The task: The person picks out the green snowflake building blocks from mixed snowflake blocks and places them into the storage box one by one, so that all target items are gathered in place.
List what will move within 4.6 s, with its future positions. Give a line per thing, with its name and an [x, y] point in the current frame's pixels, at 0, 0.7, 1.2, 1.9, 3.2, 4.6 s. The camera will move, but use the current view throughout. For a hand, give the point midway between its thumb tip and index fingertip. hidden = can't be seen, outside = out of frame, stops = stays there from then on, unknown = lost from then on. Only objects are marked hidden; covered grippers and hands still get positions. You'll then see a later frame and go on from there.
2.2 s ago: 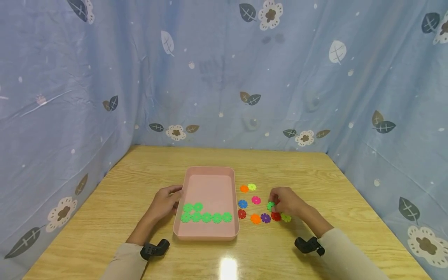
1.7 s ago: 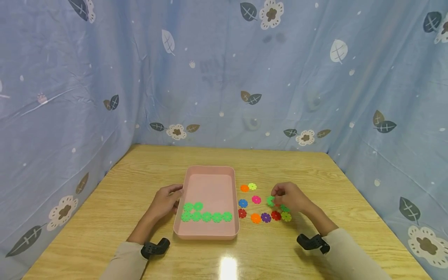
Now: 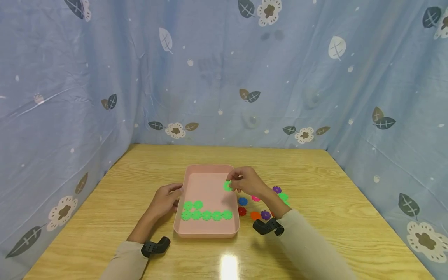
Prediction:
green snowflake block: [228, 186] [208, 194] [208, 201] [208, 206] stops
right hand: [229, 184] [208, 192] [207, 199] [208, 203] [208, 197] [246, 186]

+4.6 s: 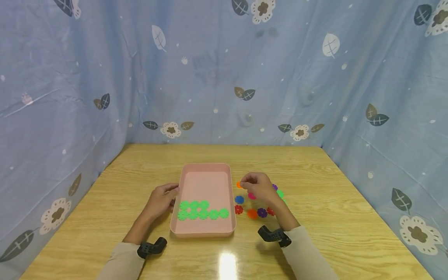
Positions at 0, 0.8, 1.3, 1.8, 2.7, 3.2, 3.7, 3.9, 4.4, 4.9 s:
green snowflake block: [281, 194] [281, 194] [281, 194] [278, 193] [275, 192] [272, 190] [266, 180] [262, 177] [243, 176] [230, 179]
right hand: [242, 185] [270, 190] [282, 192] [280, 194] [278, 193] [274, 191] [268, 180] [264, 176] [246, 174] [232, 178]

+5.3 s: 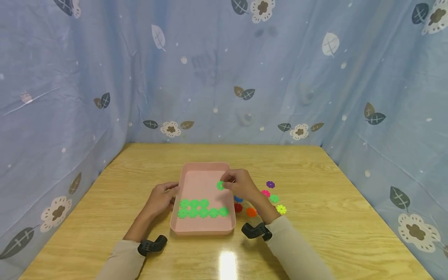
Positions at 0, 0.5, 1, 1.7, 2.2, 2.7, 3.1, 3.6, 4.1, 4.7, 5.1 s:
green snowflake block: [221, 185] [218, 193] [216, 200] [214, 203] stops
right hand: [223, 185] [220, 192] [218, 198] [216, 200] [216, 200] [216, 193] [224, 183] [238, 179] [257, 180] [269, 188] [273, 194]

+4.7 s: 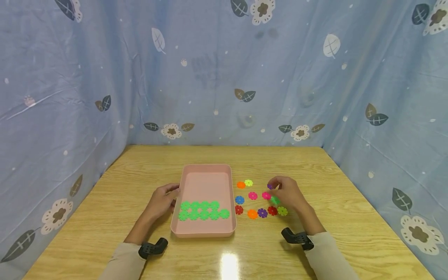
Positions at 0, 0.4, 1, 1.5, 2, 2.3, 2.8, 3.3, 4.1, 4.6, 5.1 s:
green snowflake block: [275, 201] [275, 201] [275, 200] [276, 199] [277, 199] [273, 193] [266, 187] [249, 185] [228, 193] [225, 201] [225, 205]
right hand: [270, 189] [274, 196] [276, 201] [277, 200] [279, 197] [276, 191] [268, 185] [252, 183] [229, 191] [225, 199] [225, 203]

